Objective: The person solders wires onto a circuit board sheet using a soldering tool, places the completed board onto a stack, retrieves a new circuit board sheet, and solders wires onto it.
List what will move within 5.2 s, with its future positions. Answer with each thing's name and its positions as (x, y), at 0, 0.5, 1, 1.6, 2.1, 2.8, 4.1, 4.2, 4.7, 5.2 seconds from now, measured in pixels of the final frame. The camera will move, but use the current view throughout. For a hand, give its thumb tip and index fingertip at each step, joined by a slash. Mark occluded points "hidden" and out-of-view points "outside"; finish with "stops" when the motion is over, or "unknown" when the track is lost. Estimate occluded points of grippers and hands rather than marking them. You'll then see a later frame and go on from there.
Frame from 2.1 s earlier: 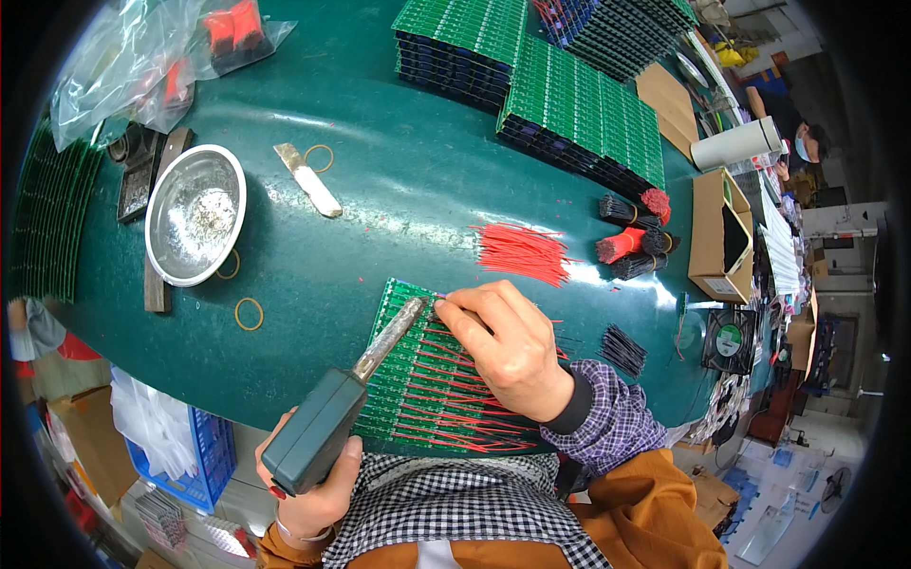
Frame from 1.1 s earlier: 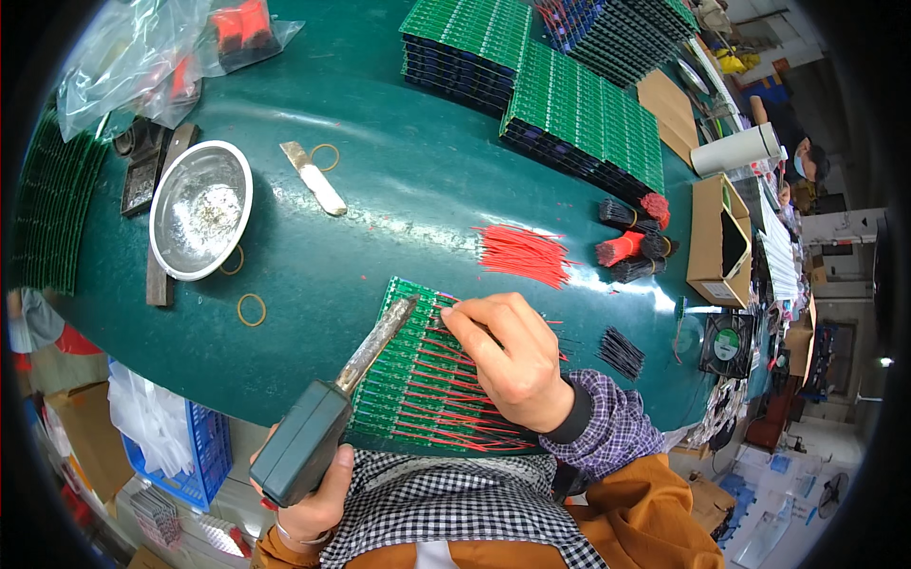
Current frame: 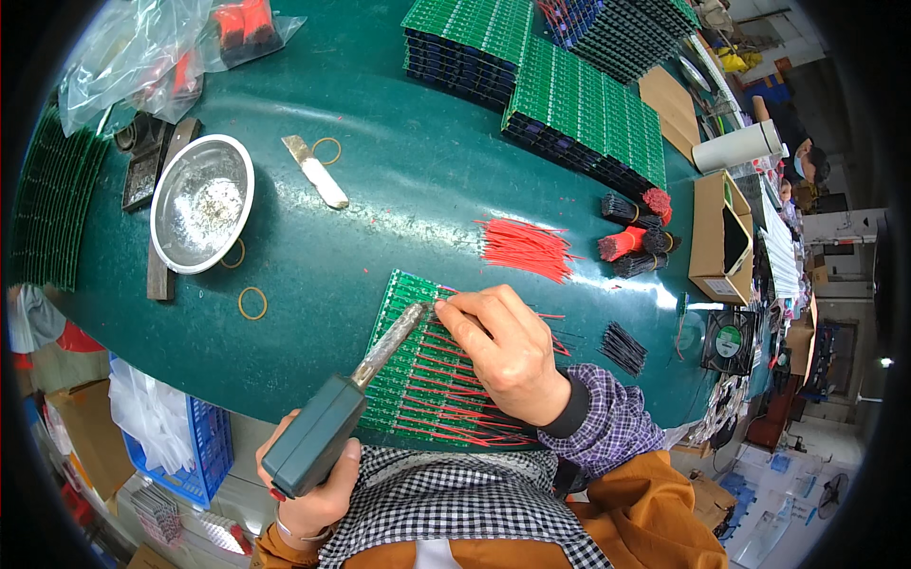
dark green soldering gun: (329, 415) (319, 423) (324, 425) (330, 423) (318, 432) (324, 432) (326, 432) (329, 430) (317, 436) (308, 437)
left hand: (349, 449)/(329, 424) (342, 454)/(320, 429) (343, 456)/(323, 428) (350, 456)/(330, 429) (339, 463)/(319, 437) (344, 461)/(324, 433) (346, 462)/(328, 436) (347, 461)/(330, 435) (339, 465)/(320, 442) (337, 468)/(320, 448)
right hand: (462, 339)/(450, 304) (462, 338)/(450, 308) (459, 349)/(448, 319) (458, 348)/(446, 317) (453, 347)/(443, 317) (455, 359)/(442, 326) stops

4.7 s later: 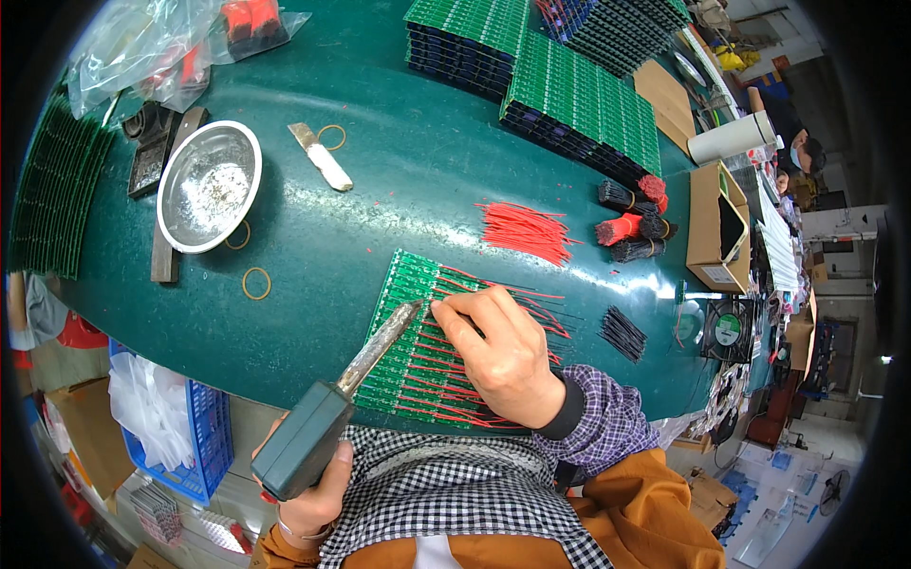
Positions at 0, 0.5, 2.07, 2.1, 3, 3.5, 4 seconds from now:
dark green soldering gun: (317, 422) (309, 423) (315, 428) (314, 428) (314, 433) (321, 434) (309, 441)
right hand: (462, 334)/(443, 305) (456, 337)/(447, 303) (456, 346)/(440, 316) (456, 346)/(440, 316) (449, 358)/(440, 330) stops

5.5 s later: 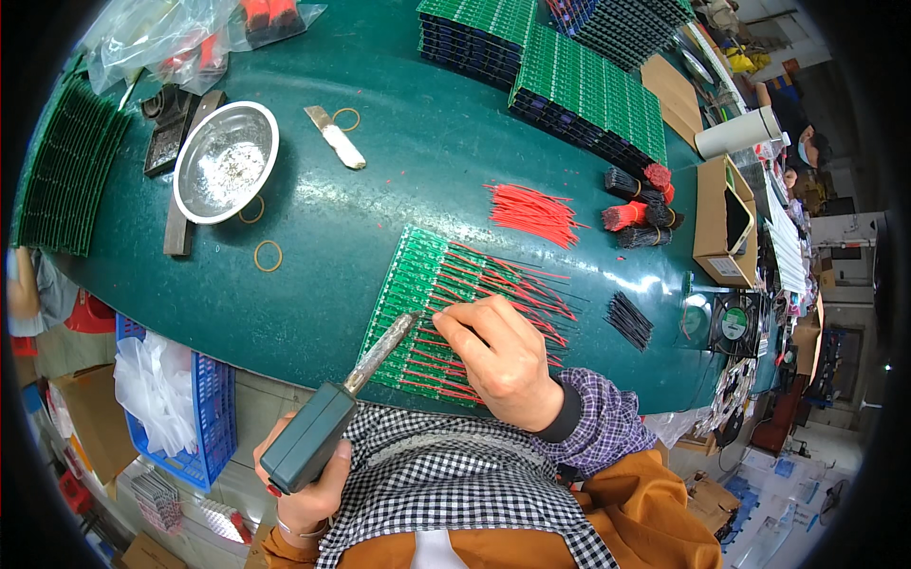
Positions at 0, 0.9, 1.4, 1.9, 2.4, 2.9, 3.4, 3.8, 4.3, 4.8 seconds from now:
dark green soldering gun: (322, 421) (307, 427) (317, 426) (311, 431) (302, 431) (315, 432) (319, 431) (307, 435) (303, 438) (313, 442)
left hand: (342, 449)/(324, 424) (331, 456)/(307, 430) (338, 455)/(318, 430) (334, 461)/(313, 435) (334, 460)/(317, 445) (338, 461)/(316, 436) (340, 460)/(320, 437) (330, 466)/(308, 443) (332, 467)/(317, 453) (338, 465)/(319, 447)

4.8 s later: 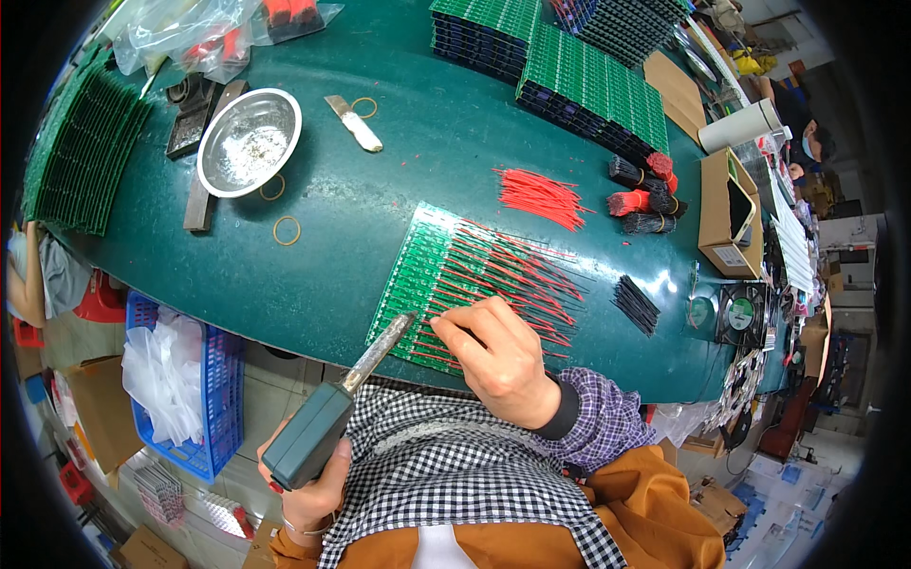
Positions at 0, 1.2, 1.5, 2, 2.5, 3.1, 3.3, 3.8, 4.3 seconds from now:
dark green soldering gun: (320, 420) (312, 428) (320, 428) (321, 428) (311, 431) (323, 432) (326, 431) (307, 433) (294, 424)
left hand: (344, 445)/(326, 425) (339, 459)/(316, 437) (342, 454)/(322, 430) (341, 455)/(323, 431) (338, 461)/(312, 437) (346, 460)/(328, 440) (345, 461)/(329, 441) (332, 461)/(320, 447) (326, 450)/(310, 436)
right hand: (454, 347)/(442, 321) (456, 346)/(441, 324) (451, 354)/(440, 328) (452, 354)/(439, 328) (451, 344)/(437, 328) (448, 348)/(437, 335) (447, 348)/(436, 334) (447, 346)/(436, 333) (486, 300)/(482, 287)

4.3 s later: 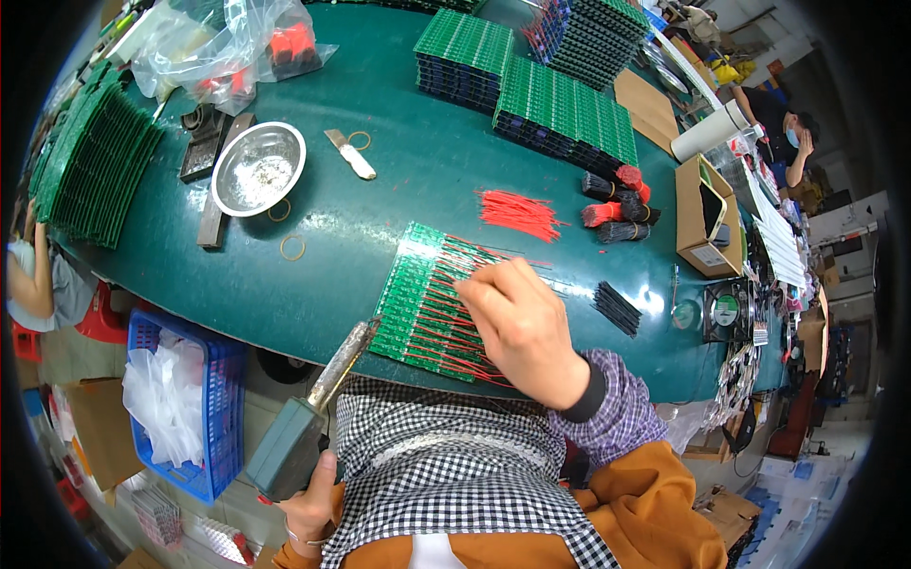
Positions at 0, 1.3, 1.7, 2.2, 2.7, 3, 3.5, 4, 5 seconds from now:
dark green soldering gun: (296, 431) (268, 406) (263, 416) (248, 418) (271, 419) (276, 416) (314, 442) (325, 445) (317, 456)
small bunch of black wires: hidden (598, 298) (597, 295) (600, 294) (602, 294) (507, 328) (420, 353) stops
left hand: (326, 456)/(311, 443) (295, 432)/(272, 404) (291, 436)/(275, 415) (275, 437)/(255, 414) (302, 453)/(270, 419) (312, 464)/(296, 423) (344, 468)/(317, 448) (349, 470)/(331, 457) (350, 482)/(334, 468)
right hand: (471, 306)/(467, 293) (613, 297)/(611, 286) (603, 296)/(605, 283) (605, 295)/(609, 293) (607, 296)/(609, 289) (518, 320)/(519, 311) (431, 356)/(424, 348) (437, 359)/(426, 350) (433, 363)/(426, 356)

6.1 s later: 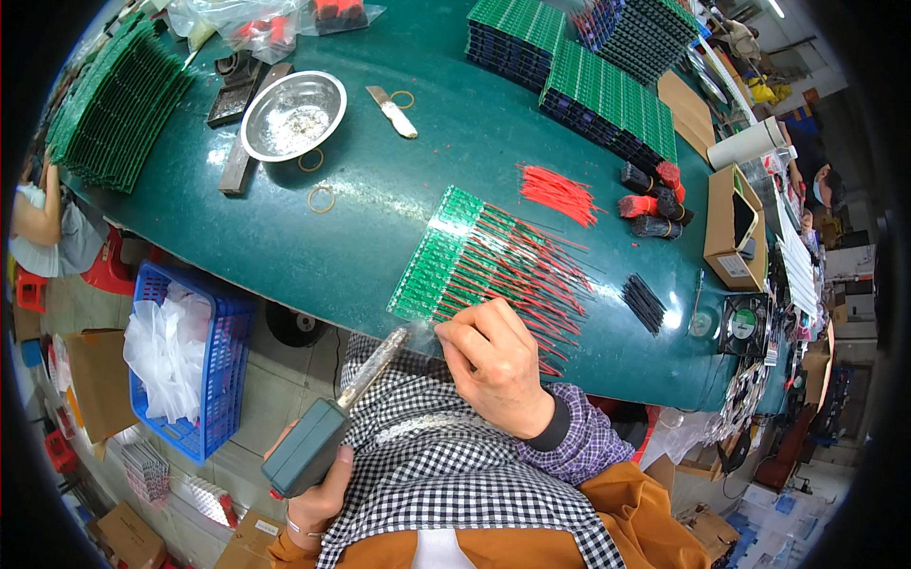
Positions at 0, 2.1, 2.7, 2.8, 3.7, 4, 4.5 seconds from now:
dark green soldering gun: (319, 431) (245, 328) (249, 286) (248, 284) (256, 256) (257, 258) (248, 294)
green circuit board sheet with red wires: (460, 272) (674, 5) outside stops
left hand: (346, 457)/(333, 441) (277, 384)/(254, 360) (266, 370)/(247, 353) (268, 368)/(247, 350) (266, 303)/(239, 273) (272, 325)/(252, 301) (285, 349)/(266, 329)
right hand: (449, 339)/(446, 332) (702, 35)/(689, 22) (671, 14)/(674, 8) (668, 11)/(672, 7) (662, 15)/(656, 22) (676, 25)/(663, 31) (605, 75)/(612, 65)

